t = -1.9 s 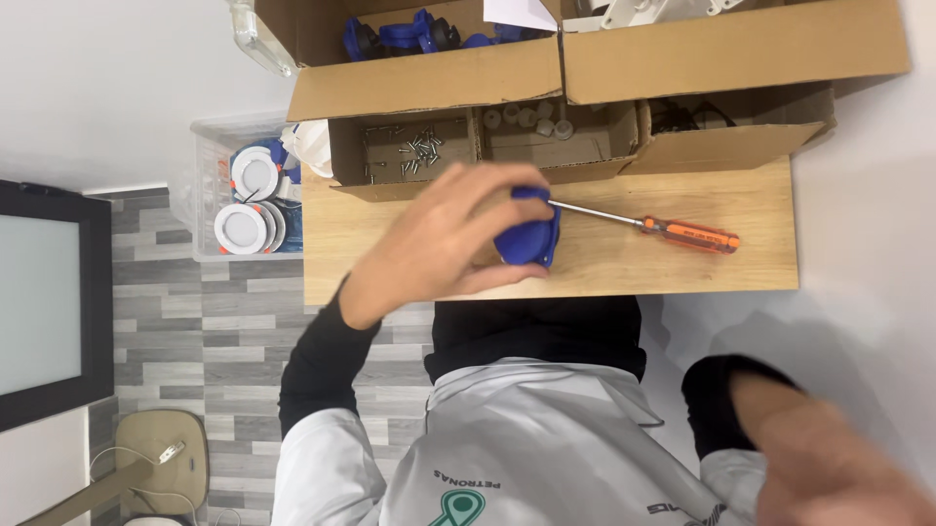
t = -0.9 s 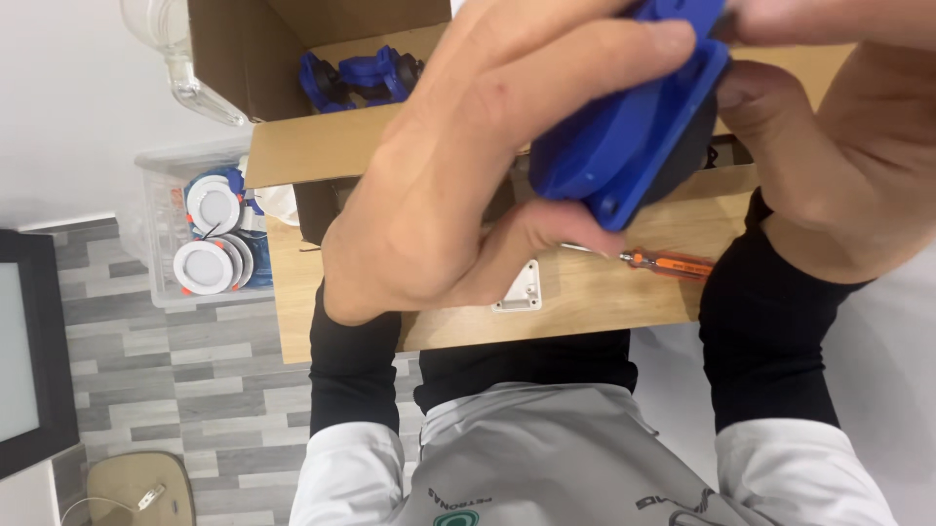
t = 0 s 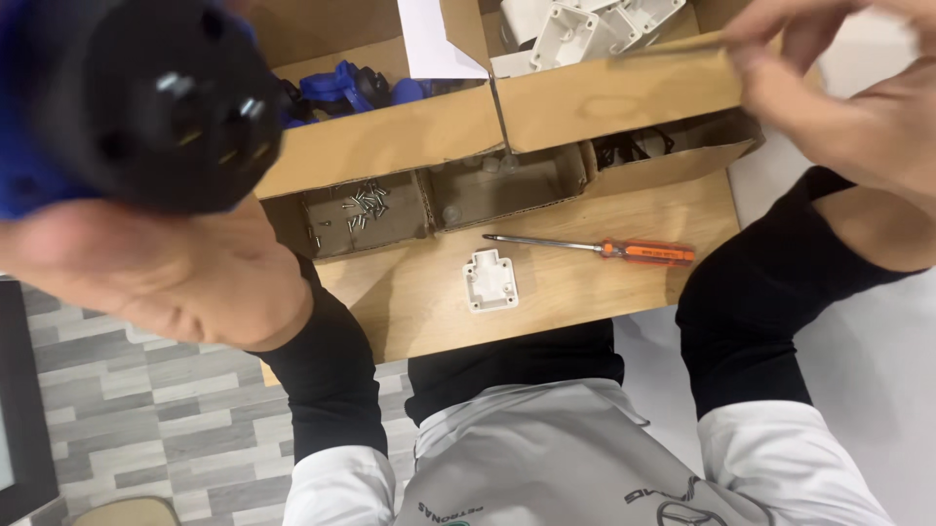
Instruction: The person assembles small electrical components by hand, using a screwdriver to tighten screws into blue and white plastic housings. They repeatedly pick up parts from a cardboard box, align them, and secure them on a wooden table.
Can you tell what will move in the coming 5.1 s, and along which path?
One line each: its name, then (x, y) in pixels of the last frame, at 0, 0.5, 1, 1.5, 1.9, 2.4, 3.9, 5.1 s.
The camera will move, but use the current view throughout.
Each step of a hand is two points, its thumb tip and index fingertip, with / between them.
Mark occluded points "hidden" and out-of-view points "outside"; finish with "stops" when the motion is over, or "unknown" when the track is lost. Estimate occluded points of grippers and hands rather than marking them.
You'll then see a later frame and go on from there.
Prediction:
blue socket with black terminal base: (132, 99) (93, 172) (121, 172) outside outside (99, 181) (264, 80) (229, 137)
orange-handled screwdriver: (603, 247) (603, 247) (603, 247) (598, 241) (672, 182) (533, 121) (538, 52) (485, 156)
thin black rubber gasket: (670, 50) (659, 108) hidden hidden hidden hidden hidden hidden
left hand: (153, 185)/(143, 127) (4, 224)/(15, 52) (286, 141)/(302, 103) outside outside outside/(127, 106) (121, 7)/(293, 19) (95, 74)/(290, 77)
right hand: (738, 39)/(748, 40) (724, 99)/(703, 98) (598, 257)/(621, 243) (581, 242)/(578, 237) (669, 183)/(654, 173) (571, 77)/(548, 95) (582, 3)/(532, 29) (494, 156)/(439, 136)

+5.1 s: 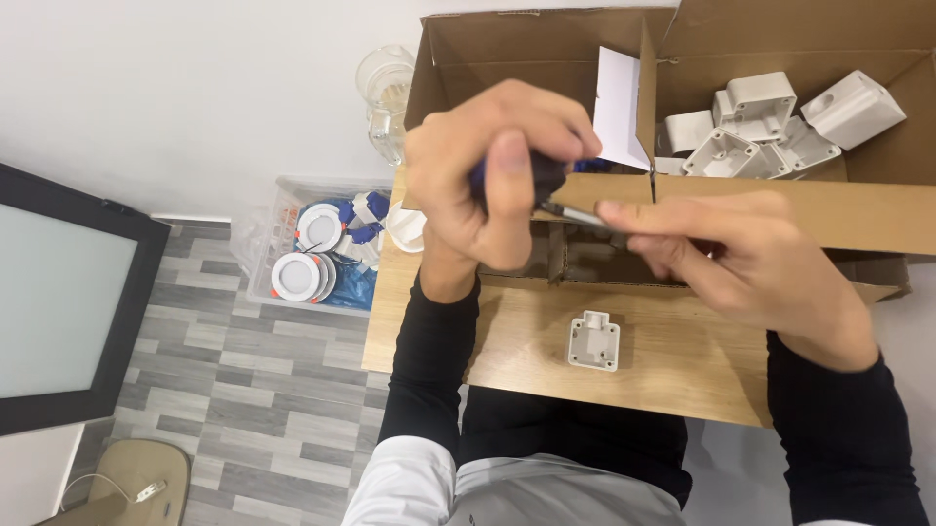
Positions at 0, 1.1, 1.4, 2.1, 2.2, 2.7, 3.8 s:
blue socket with black terminal base: (535, 175) (549, 152) (561, 174) (559, 157) (569, 163) (587, 162) (534, 198)
orange-handled screwdriver: (643, 235) (653, 222) (708, 229) (724, 222) (716, 219) (760, 218) (662, 254)
left hand: (515, 131)/(570, 152) (514, 93)/(570, 122) (537, 131)/(588, 148) (524, 132)/(581, 120) (539, 139)/(597, 127) (562, 104)/(613, 132) (527, 177)/(580, 188)
right hand: (641, 238)/(608, 212) (676, 208)/(615, 205) (690, 207)/(640, 193) (716, 204)/(699, 181) (707, 197)/(690, 176) (705, 171)/(666, 175) (618, 258)/(570, 236)

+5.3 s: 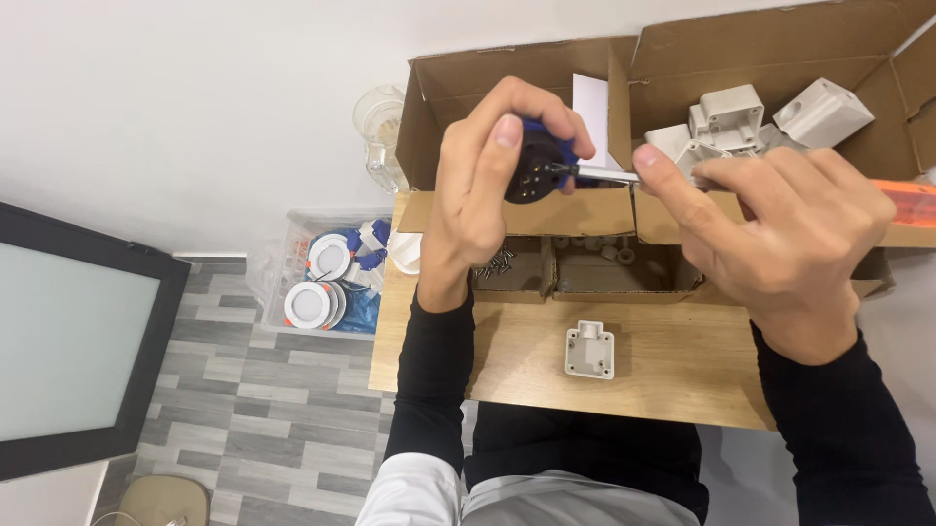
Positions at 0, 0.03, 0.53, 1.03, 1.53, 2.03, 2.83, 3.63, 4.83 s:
blue socket with black terminal base: (538, 161) (538, 161) (514, 187) (564, 151) (593, 183) (597, 181) (634, 187) (631, 207) (622, 208)
orange-handled screwdriver: (717, 184) (717, 184) (680, 229) (732, 182) (719, 195) (703, 216) (740, 231) (733, 244) (732, 260)
left hand: (512, 120)/(565, 139) (513, 113)/(564, 138) (489, 178)/(553, 165) (595, 205)/(557, 88) (638, 245)/(606, 118) (615, 218)/(621, 134) (606, 230)/(679, 108) (618, 230)/(682, 113) (574, 209)/(668, 93)
right hand: (705, 149)/(635, 157) (685, 147)/(632, 156) (622, 225)/(595, 202) (686, 175)/(678, 151) (672, 189)/(665, 159) (640, 217)/(650, 182) (631, 240)/(696, 150) (614, 245)/(690, 172) (621, 266)/(675, 196)

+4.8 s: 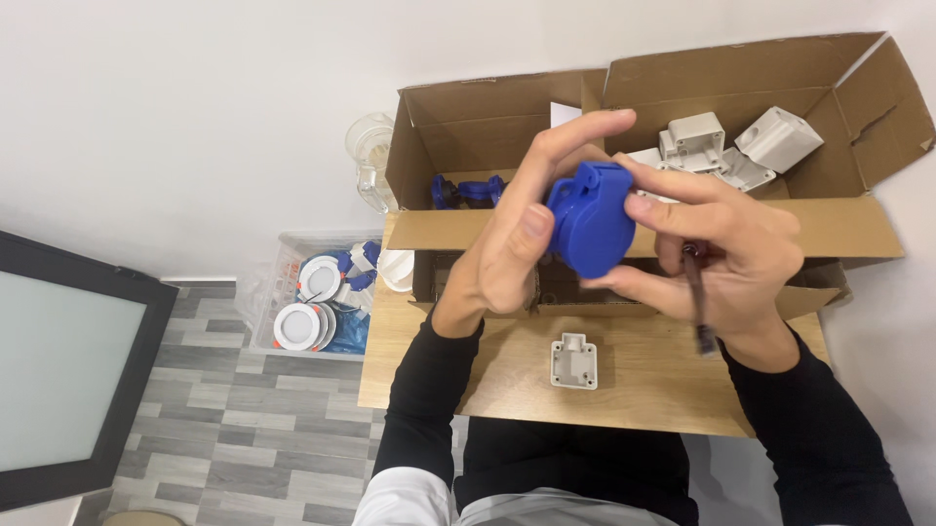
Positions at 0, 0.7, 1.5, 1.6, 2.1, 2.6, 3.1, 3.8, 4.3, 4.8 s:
blue socket with black terminal base: (591, 219) (580, 177) (598, 205) (596, 201) (610, 192) (596, 190) (548, 186) (466, 146) (437, 140) (383, 128)
orange-handled screwdriver: (693, 266) (716, 258) (699, 260) (698, 258) (703, 253) (709, 255) (755, 253) (677, 284) (615, 341) (607, 350)
left hand: (542, 216)/(624, 117) (606, 215)/(588, 112) (583, 222)/(598, 150) (593, 223)/(594, 157) (615, 243)/(594, 146) (594, 219)/(602, 153) (572, 215)/(546, 165) (454, 165)/(438, 124) (480, 144)/(442, 78) (377, 138)/(378, 76)
right hand: (595, 274)/(640, 208) (649, 241)/(667, 172) (638, 227)/(646, 192) (655, 200)/(641, 199) (639, 227)/(668, 157) (636, 211)/(652, 190) (686, 197)/(702, 160) (604, 268)/(603, 228) (575, 370)/(538, 330) (581, 400)/(570, 360)

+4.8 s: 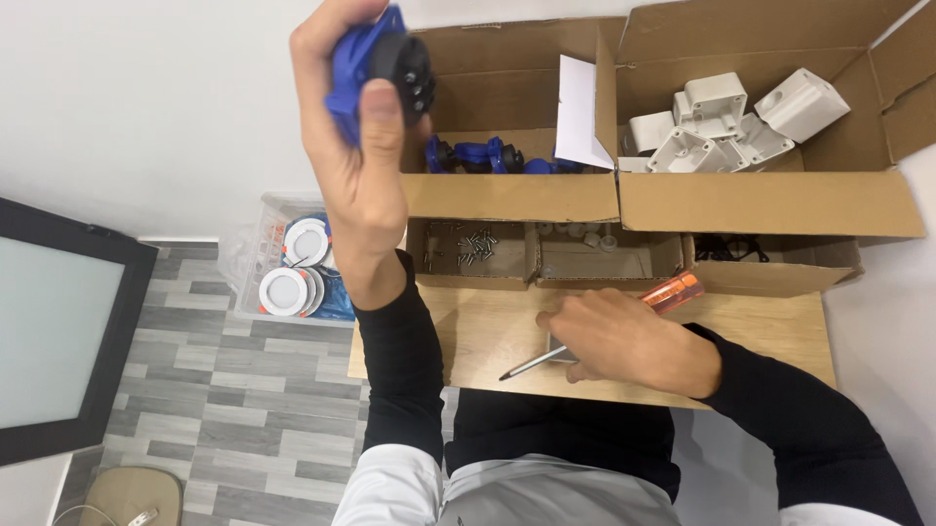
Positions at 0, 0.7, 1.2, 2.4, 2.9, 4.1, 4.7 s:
blue socket with black terminal base: (380, 76) (422, 79) (468, 143) hidden hidden hidden hidden
orange-handled screwdriver: (607, 327) (616, 326) (652, 312) (741, 296) (746, 319) (730, 284) (744, 280)
white plastic housing: (563, 343) (562, 332) (576, 314) (668, 195) (703, 207) (687, 214) (667, 215)
left hand: (373, 88)/(373, 9) (468, 56)/(440, 47) (474, 82)/(448, 42) (603, 242)/(641, 97) (623, 235)/(657, 223) (667, 276)/(665, 139) (627, 223)/(632, 165)
right hand: (577, 377)/(568, 337) (584, 367)/(561, 325) (606, 348)/(550, 281) (639, 227)/(683, 203) (648, 269)/(750, 176) (649, 255)/(694, 202) (673, 236)/(782, 144)

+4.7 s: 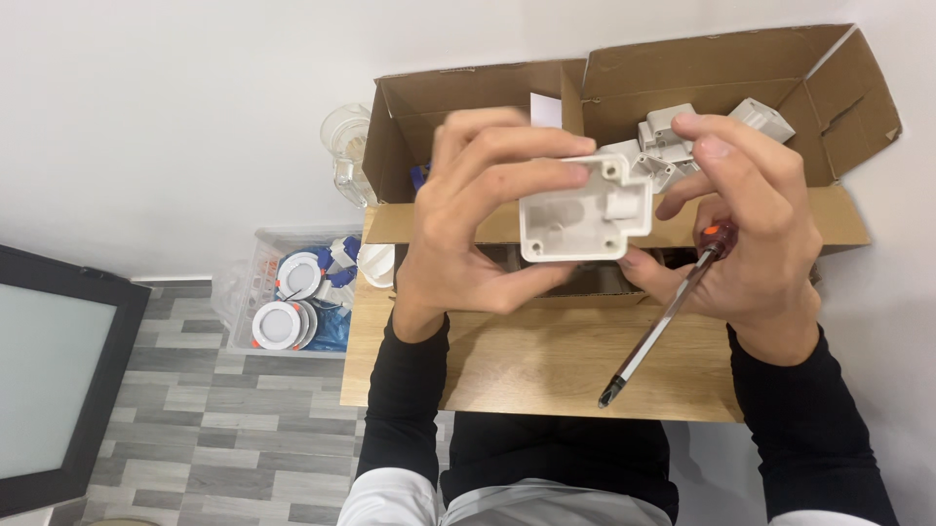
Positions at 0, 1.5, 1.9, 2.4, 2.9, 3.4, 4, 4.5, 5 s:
orange-handled screwdriver: (693, 278) (713, 286) (706, 289) (701, 294) (699, 291) (696, 288) (704, 281) (778, 249) (860, 152)
white plastic housing: (584, 209) (577, 205) (557, 202) (583, 200) (578, 215) (590, 236) (621, 205) (720, 122) (808, 92)
left hand: (584, 231)/(579, 178) (585, 245)/(546, 158) (562, 258)/(546, 120) (572, 256)/(507, 150) (592, 258)/(560, 179) (570, 263)/(601, 187) (599, 253)/(617, 183) (598, 199)/(591, 170) (549, 193)/(543, 185)
right hand: (630, 243)/(709, 156) (638, 270)/(714, 168) (629, 270)/(701, 169) (621, 275)/(696, 166) (618, 270)/(683, 162) (606, 261)/(656, 189) (610, 273)/(645, 189) (682, 173)/(745, 125) (783, 95)/(872, 72)

